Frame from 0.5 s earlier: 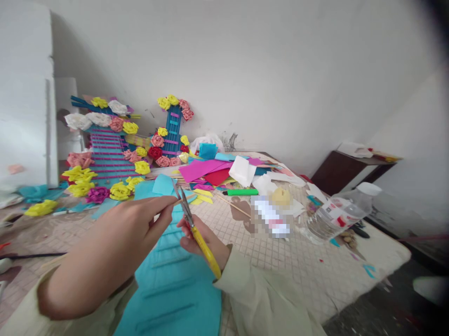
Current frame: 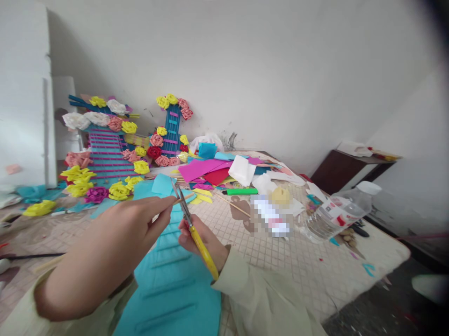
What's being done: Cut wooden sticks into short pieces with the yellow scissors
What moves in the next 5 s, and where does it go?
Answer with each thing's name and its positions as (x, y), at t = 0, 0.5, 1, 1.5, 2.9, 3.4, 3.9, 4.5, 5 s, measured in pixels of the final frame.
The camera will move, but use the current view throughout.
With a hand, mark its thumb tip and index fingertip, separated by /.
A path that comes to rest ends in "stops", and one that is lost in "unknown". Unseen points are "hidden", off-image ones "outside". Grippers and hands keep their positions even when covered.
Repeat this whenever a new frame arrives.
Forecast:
thin wooden sticks: (153, 220) (137, 224) (119, 229) (120, 226) (128, 218) (126, 215) (129, 214) (131, 211) (136, 209)
left hand: (171, 209)/(178, 207) (173, 207)/(177, 203) (156, 215)/(172, 207) (154, 216)/(173, 211) (157, 213)/(176, 209) (150, 214)/(173, 207) (153, 215)/(171, 210) (160, 212)/(174, 211) (170, 207)/(178, 196)
right hand: (174, 242)/(180, 231) (183, 251)/(186, 237) (173, 249)/(185, 233) (179, 248)/(186, 236) (178, 243)/(189, 236) (184, 253)/(190, 244) (181, 246)/(188, 237) (183, 251)/(189, 240) (184, 246)/(192, 234)

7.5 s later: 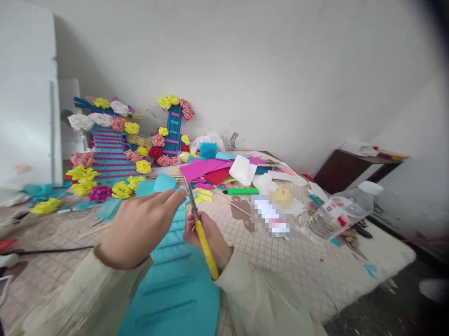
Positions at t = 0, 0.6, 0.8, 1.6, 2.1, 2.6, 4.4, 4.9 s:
yellow and red handled scissors: (199, 225) (205, 227) (206, 232) (206, 235) (204, 235) (202, 234) hidden (195, 225)
thin wooden sticks: (137, 214) (152, 220) (152, 222) (156, 223) (147, 223) (133, 230) (123, 223) (125, 222)
left hand: (170, 205)/(181, 201) (189, 220)/(191, 217) (192, 229)/(196, 219) (189, 232)/(194, 229) (191, 231)/(188, 228) (192, 222)/(187, 213) (160, 214)/(172, 215) (154, 218)/(171, 216)

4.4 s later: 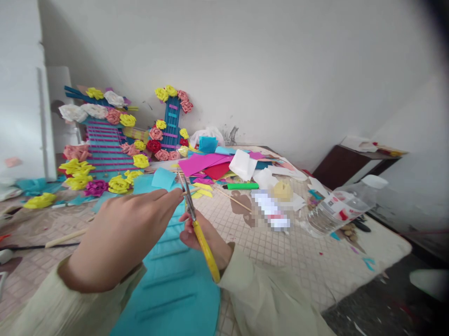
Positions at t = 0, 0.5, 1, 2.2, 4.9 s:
thin wooden sticks: (119, 217) (121, 217) (127, 216) (129, 219) (131, 211)
left hand: (158, 208)/(171, 209) (152, 213)/(170, 210) (168, 202)/(174, 201) (164, 206)/(174, 208) (159, 204)/(177, 196)

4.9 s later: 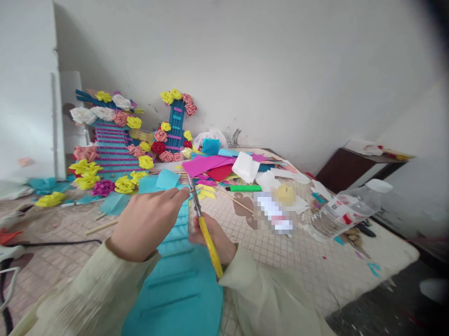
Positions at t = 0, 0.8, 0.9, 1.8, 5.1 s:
yellow and red handled scissors: (201, 217) (200, 218) (201, 219) (209, 227) (183, 210)
thin wooden sticks: (139, 211) (141, 208) (142, 206) (163, 229) hidden
left hand: (166, 204)/(182, 197) (166, 205)/(179, 203) (172, 202)/(181, 201) (212, 224)/(205, 206) (209, 248)/(187, 209)

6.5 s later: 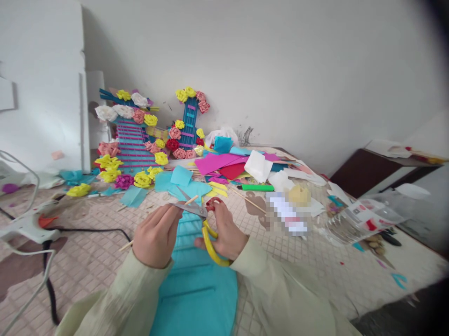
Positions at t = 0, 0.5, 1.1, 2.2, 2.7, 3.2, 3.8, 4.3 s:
yellow and red handled scissors: (205, 216) (206, 218) (204, 220) (206, 223) (214, 242) (214, 238) (213, 229) (209, 226)
thin wooden sticks: (159, 223) (159, 221) (165, 223) (169, 223) (170, 245) (170, 240) (170, 234) (166, 234)
left hand: (177, 214)/(186, 214) (179, 211)/(184, 201) (182, 214)/(189, 210) (182, 220)/(194, 214) (187, 253)/(191, 248) unknown
right hand: (195, 238)/(205, 208) (194, 243)/(202, 213) (192, 246)/(201, 213) (197, 238)/(205, 216) (208, 247)/(212, 218) (211, 245)/(211, 219) (214, 241)/(213, 224) (204, 238)/(210, 224)

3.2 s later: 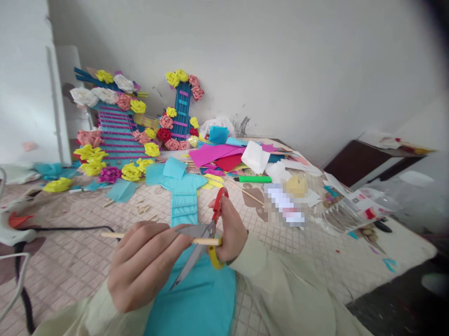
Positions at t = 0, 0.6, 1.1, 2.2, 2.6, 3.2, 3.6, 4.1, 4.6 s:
yellow and red handled scissors: (210, 232) (209, 223) (205, 220) (204, 223) stops
thin wooden sticks: (159, 239) (159, 232) (155, 231) (153, 234) (154, 229) (153, 226) (154, 225) (153, 226) (158, 225)
right hand: (207, 240)/(207, 213) (211, 235)/(209, 218) (200, 232)/(206, 218) (202, 240)/(208, 223) (199, 239)/(202, 219) (194, 242)/(203, 222) (194, 243)/(204, 224) (196, 246)/(207, 225) (199, 237)/(211, 222)

